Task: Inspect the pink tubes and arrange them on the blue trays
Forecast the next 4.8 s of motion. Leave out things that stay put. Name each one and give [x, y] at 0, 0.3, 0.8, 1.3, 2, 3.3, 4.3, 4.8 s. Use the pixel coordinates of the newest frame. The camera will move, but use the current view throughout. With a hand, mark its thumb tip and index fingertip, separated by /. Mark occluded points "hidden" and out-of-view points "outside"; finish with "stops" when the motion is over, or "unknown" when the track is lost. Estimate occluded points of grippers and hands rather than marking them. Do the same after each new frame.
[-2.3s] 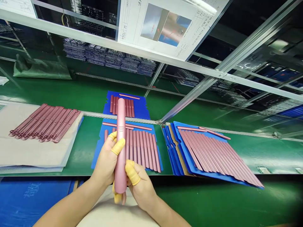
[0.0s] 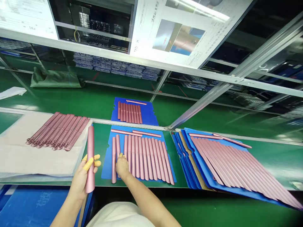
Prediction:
pink tube: [90, 158] [98, 157] [124, 154] [129, 153] [127, 161] [127, 167] [131, 167] [129, 161]
pink tube: [118, 150] [120, 152] [141, 156] [147, 153] [148, 159] [148, 164] [145, 164] [139, 160]
left hand: [96, 157]/[97, 155] [103, 155]/[103, 152] [130, 157]/[129, 152] [141, 167]/[134, 149] [138, 174]/[131, 155] [133, 170]/[132, 156] [133, 163]/[139, 159] [140, 172]/[136, 159]
right hand: [120, 162]/[121, 155] [119, 154]/[119, 154] [143, 160]/[140, 152] [149, 158]/[147, 150] [151, 163]/[147, 153] [152, 170]/[146, 158] [147, 169]/[143, 159] [140, 169]/[139, 156]

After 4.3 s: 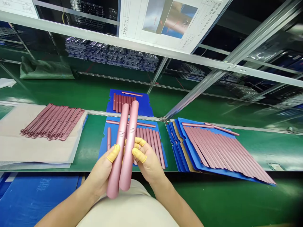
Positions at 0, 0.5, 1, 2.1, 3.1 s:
pink tube: [119, 149] [118, 144] [72, 143] [98, 135] [90, 138]
pink tube: [130, 144] [126, 142] [80, 137] [107, 132] [99, 134]
pink tube: [108, 144] [108, 144] [108, 144] [121, 130] [114, 131]
left hand: [120, 144]/[128, 142] [127, 152]/[126, 142] [83, 147]/[84, 139] [108, 141]/[108, 133] [98, 143]/[101, 134]
right hand: [132, 148]/[130, 141] [127, 150]/[127, 139] [110, 154]/[113, 149] [123, 141]/[125, 138] [120, 141]/[121, 138]

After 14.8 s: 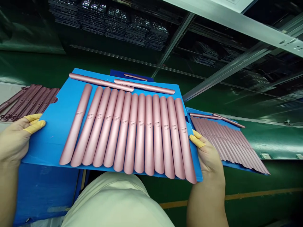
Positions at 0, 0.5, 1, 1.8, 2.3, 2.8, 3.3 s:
blue tray: [118, 125] [123, 123] [127, 126] [129, 129] [129, 129] [128, 128] [126, 130]
left hand: [50, 123]/[47, 115] [41, 123]/[40, 117] [35, 124]/[35, 117] [49, 129]/[51, 119] [64, 132]/[65, 124] [87, 131]/[86, 127] [93, 134]/[92, 130]
right hand: [188, 133]/[187, 128] [188, 132]/[187, 126] [188, 133]/[188, 126] [183, 140]/[184, 133] [176, 138]/[176, 134] [161, 134]/[161, 131] unknown

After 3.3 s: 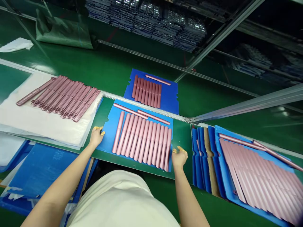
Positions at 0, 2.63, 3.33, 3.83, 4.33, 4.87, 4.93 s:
pink tube: [123, 134] [134, 178] [129, 180] [136, 178] [137, 163] stops
left hand: [104, 132]/[104, 128] [130, 184]/[130, 185] [123, 185]/[118, 186] [131, 183]/[126, 178] [136, 177]/[135, 172] [140, 174]/[136, 171] [141, 174]/[137, 173]

